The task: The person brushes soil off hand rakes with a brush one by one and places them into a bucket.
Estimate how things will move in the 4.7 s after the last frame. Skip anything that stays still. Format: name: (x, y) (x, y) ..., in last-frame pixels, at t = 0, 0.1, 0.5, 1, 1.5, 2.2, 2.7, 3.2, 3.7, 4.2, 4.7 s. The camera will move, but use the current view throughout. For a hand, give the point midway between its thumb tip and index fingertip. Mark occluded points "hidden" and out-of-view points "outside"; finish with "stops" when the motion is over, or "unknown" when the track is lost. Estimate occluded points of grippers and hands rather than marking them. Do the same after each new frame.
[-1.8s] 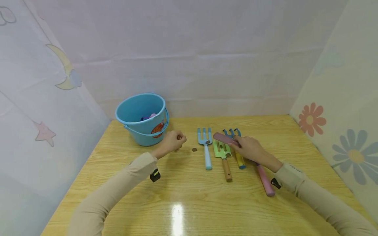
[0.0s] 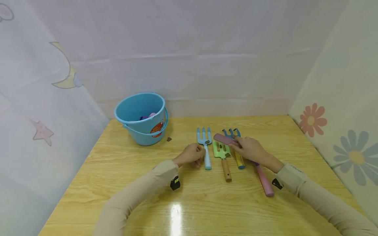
light blue hand rake: (206, 147) (206, 147) (206, 146) (206, 147) (206, 147) (206, 147) (203, 146) (202, 146) (200, 145) (196, 143) (196, 142)
left hand: (208, 153) (209, 154) (210, 157) (211, 157) (212, 157) (211, 155) (209, 153) (206, 152) (204, 150) (202, 148) (202, 148)

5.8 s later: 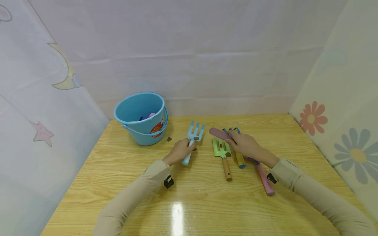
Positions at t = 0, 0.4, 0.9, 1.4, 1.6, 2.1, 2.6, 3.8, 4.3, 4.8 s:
mauve brush: (226, 137) (225, 136) (223, 136) (220, 136) (218, 137) (215, 139) stops
right hand: (231, 137) (230, 136) (227, 137) (223, 138) (222, 138) (218, 139) stops

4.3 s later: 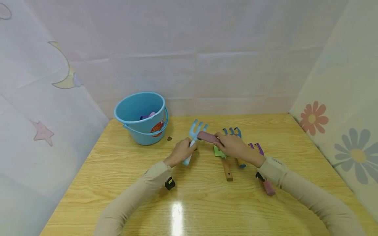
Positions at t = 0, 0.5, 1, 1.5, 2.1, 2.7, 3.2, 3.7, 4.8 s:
light blue hand rake: (193, 142) (191, 142) (191, 142) (190, 142) (188, 141) (186, 140) (185, 138) (183, 133) (181, 127)
left hand: (199, 146) (198, 146) (198, 146) (197, 146) (194, 145) (193, 144) (192, 140) (189, 135) (188, 128)

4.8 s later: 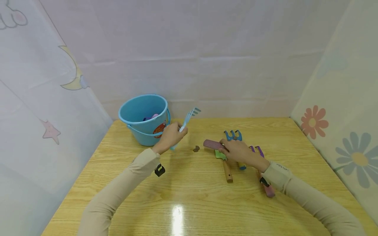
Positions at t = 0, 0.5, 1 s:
light blue hand rake: (182, 128) (179, 123) (176, 116)
left hand: (189, 129) (185, 124) (183, 118)

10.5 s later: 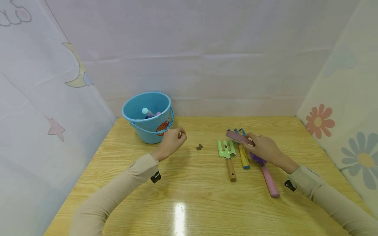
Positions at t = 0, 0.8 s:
left hand: (189, 135) (197, 143)

